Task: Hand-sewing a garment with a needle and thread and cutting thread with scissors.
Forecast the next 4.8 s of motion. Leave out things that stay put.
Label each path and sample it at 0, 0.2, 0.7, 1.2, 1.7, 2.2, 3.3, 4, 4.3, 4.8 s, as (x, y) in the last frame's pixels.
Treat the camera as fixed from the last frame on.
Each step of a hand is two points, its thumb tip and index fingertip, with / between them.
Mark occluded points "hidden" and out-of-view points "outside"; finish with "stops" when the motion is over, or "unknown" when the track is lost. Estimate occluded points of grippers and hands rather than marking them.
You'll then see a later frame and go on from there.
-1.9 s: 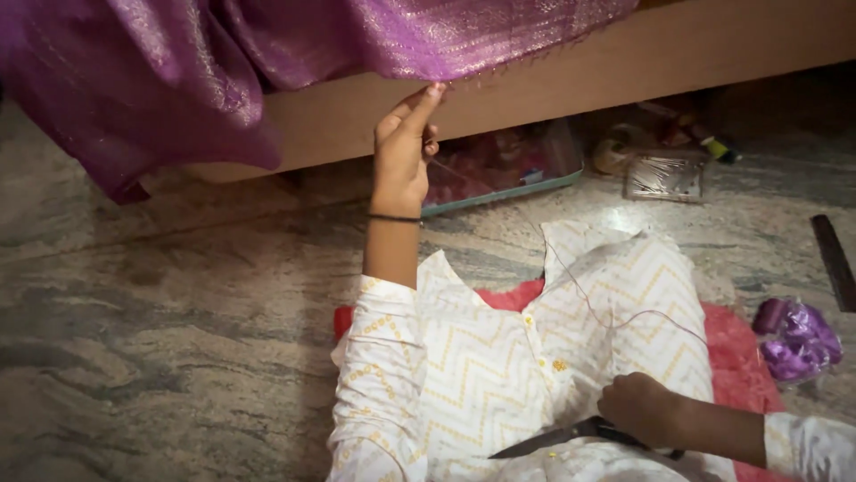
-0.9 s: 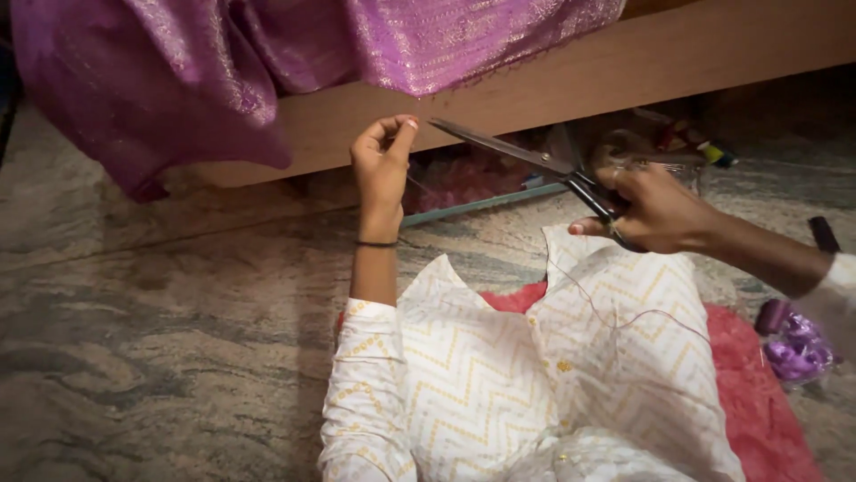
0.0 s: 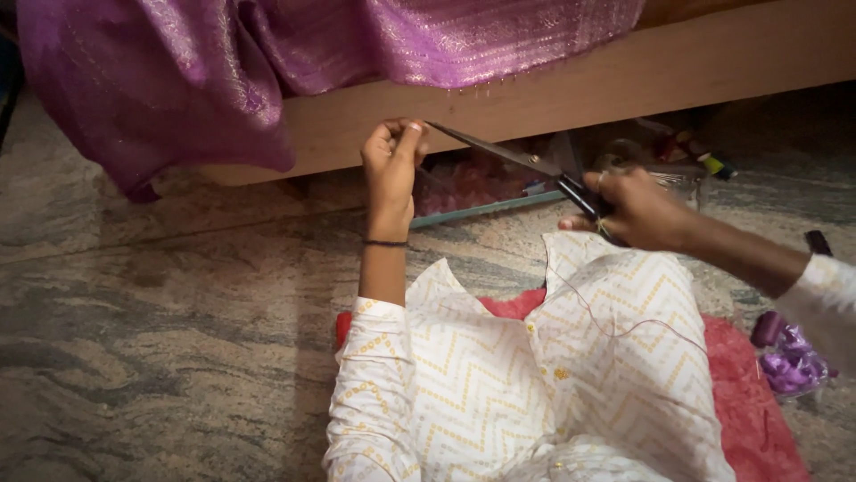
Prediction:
black-handled scissors: (548, 171) (574, 231) (537, 411) (540, 439) (543, 437) (545, 431) (534, 431) stops
needle with purple thread: (568, 284) (572, 292) (559, 300) (556, 298) (554, 292) (557, 292) (469, 319) (499, 290) (537, 283) (521, 289)
purple silk saree: (308, 54) (308, 54) (279, 66) (273, 66) (280, 55) (286, 51) (212, 156) stops
left hand: (417, 122)/(419, 126) (416, 118)/(411, 123) (427, 110)/(427, 114) (441, 108)/(444, 109) (429, 110)/(430, 121) (445, 111)/(446, 114) (175, 274)/(143, 279) (442, 271)/(432, 276) (469, 284)/(464, 281) (537, 366)/(536, 367)
right hand: (566, 230)/(597, 219) (572, 272)/(590, 255) (579, 450)/(576, 415) (598, 458)/(587, 438) (591, 461)/(582, 440) (606, 453)/(583, 440) (659, 315)/(652, 319) (600, 290)/(593, 290) (651, 265)/(652, 263) (617, 264)/(619, 268)

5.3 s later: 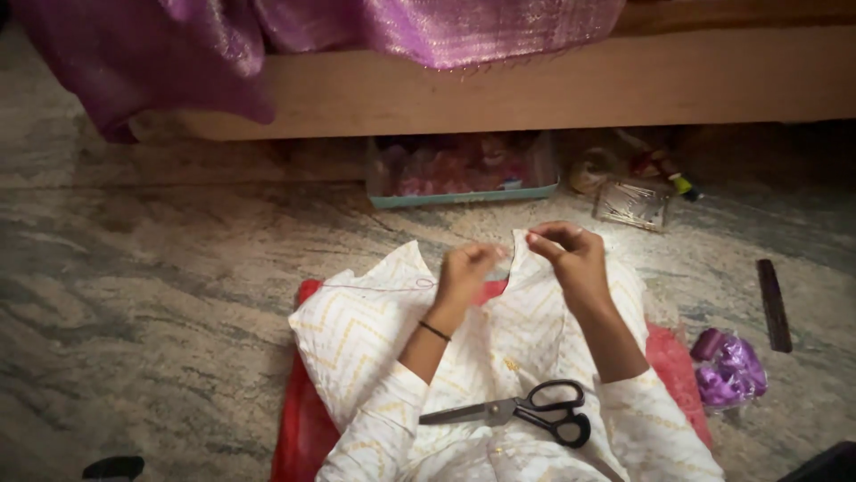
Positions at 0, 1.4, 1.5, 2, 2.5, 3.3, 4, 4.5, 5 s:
needle with purple thread: (502, 261) (469, 219) (469, 217) (467, 208) (447, 156) (427, 127) stops
purple silk saree: (274, 33) (274, 33) (274, 33) (274, 33) outside outside (275, 0) stops
left hand: (498, 254)/(504, 253) (455, 215)/(473, 211) (454, 215)/(472, 211) (468, 210)/(463, 206) (416, 89)/(412, 96) (418, 106)/(422, 113) stops
right hand: (533, 240)/(535, 232) (482, 232)/(480, 223) (480, 230)/(479, 221) (477, 207)/(472, 201) (479, 143)/(478, 130) (435, 131)/(434, 119) stops

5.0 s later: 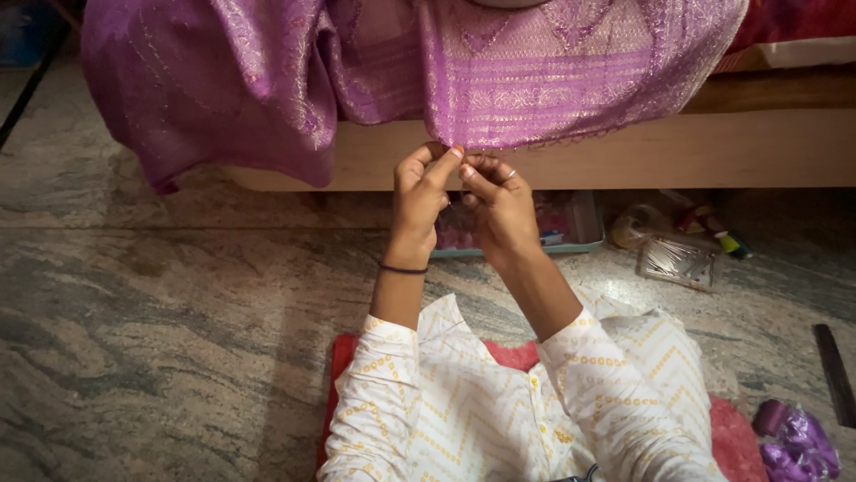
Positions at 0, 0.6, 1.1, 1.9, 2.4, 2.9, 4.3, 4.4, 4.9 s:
needle with purple thread: (461, 163) (464, 163) (462, 161) (462, 163) (464, 162) (465, 163) (482, 268) (483, 284) (588, 258)
purple silk saree: (374, 74) (374, 73) (371, 73) (371, 73) (370, 72) (372, 72) (347, 82) stops
left hand: (456, 147)/(461, 158) (456, 146)/(462, 153) (456, 149)/(459, 157) (454, 148)/(461, 153) (457, 147)/(462, 155) (456, 146)/(460, 154) (461, 184)/(470, 178) (463, 194)/(470, 188) (471, 170)/(476, 158)
right hand: (469, 169)/(471, 160) (468, 169)/(469, 162) (468, 164)/(474, 157) (465, 173)/(465, 162) (470, 171)/(474, 166) (471, 169)/(473, 164) (514, 307)/(513, 308) (506, 339)/(506, 344) (746, 410)/(759, 420)

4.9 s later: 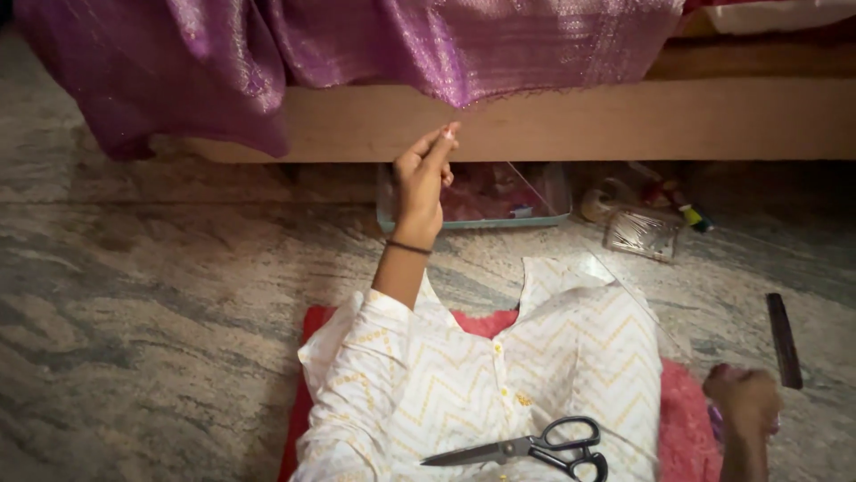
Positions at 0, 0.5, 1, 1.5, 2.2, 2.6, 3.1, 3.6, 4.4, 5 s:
needle with purple thread: (568, 228) (566, 245) (556, 238) (492, 186) (447, 188) (443, 188) (447, 188) (474, 228) (451, 221) (441, 226)
purple silk saree: (321, 48) (324, 44) (338, 52) (312, 77) (312, 77) (312, 77) (312, 77) (312, 77) (312, 77) (344, 21)
left hand: (450, 138)/(454, 125) (447, 109)/(455, 107) (453, 111)/(459, 108) (423, 118)/(426, 112) (443, 216)/(437, 217) (443, 221)/(438, 219) (441, 220)/(441, 214) (413, 214)/(415, 213) (433, 208)/(435, 210) (426, 116)/(428, 122)
right hand: (719, 372)/(731, 381) (738, 435)/(766, 444) (783, 478)/(803, 480) (789, 469)/(793, 464) (479, 195)/(470, 184) (466, 195)/(456, 190) (458, 221)/(456, 208) (632, 293)/(628, 285) (472, 317)/(449, 292) (469, 332)/(456, 325)

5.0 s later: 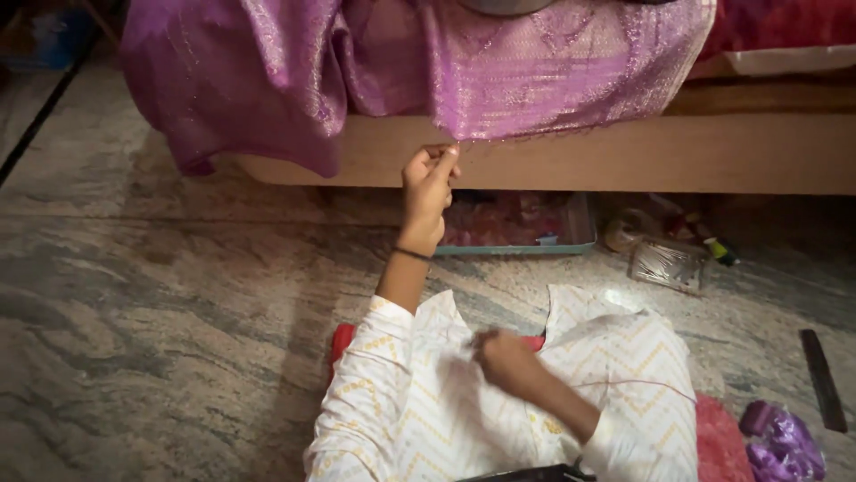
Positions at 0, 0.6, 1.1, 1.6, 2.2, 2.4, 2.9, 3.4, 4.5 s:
needle with purple thread: (461, 254) (467, 157) (470, 152) (486, 131) (499, 134) (494, 136) (465, 165) (468, 162) (469, 150)
purple silk saree: (381, 67) (392, 50) (388, 56) (385, 52) (391, 57) (390, 56) (387, 66) (383, 67) (379, 66)
left hand: (452, 149)/(453, 154) (455, 155)/(455, 158) (461, 133)/(466, 157) (483, 115)/(484, 137) (493, 129)/(494, 125) (487, 123)/(493, 125) (453, 161)/(455, 160) (459, 146)/(451, 142) (461, 123)/(471, 155)
right hand: (485, 361)/(472, 354) (477, 154)/(471, 148) (486, 153)/(484, 144) (489, 153)/(479, 141) (512, 127)/(511, 125) (502, 119)/(517, 109) (481, 167)/(483, 161) (487, 161)/(482, 159) (480, 164)/(481, 166)

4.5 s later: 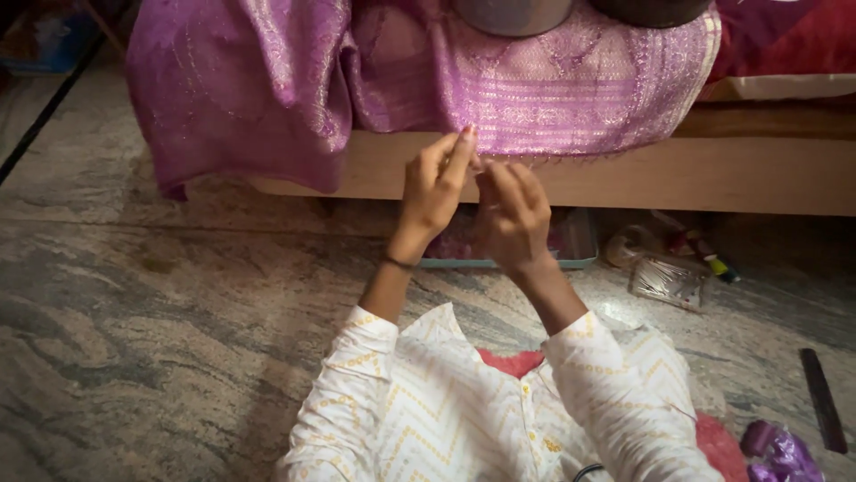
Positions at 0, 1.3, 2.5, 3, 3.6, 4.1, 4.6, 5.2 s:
black-handled scissors: (588, 473) (588, 473) (588, 473) (588, 473) (588, 473) (578, 480) (665, 357) (610, 225)
needle with purple thread: (475, 161) (492, 166) (477, 180) (469, 229) (589, 392) (590, 387) (481, 233) (590, 388)
left hand: (467, 134)/(476, 166) (490, 157)/(490, 153) (470, 186)/(472, 186) (445, 181)/(450, 188) (486, 151)/(487, 160) (457, 153)/(460, 156) (465, 167)/(467, 168) (464, 169)/(466, 171)
right hand: (485, 175)/(486, 176) (496, 169)/(500, 160) (496, 165)/(492, 169) (503, 208)/(504, 205) outside/(577, 473) outside (621, 402)/(624, 393) (581, 285)/(620, 274)

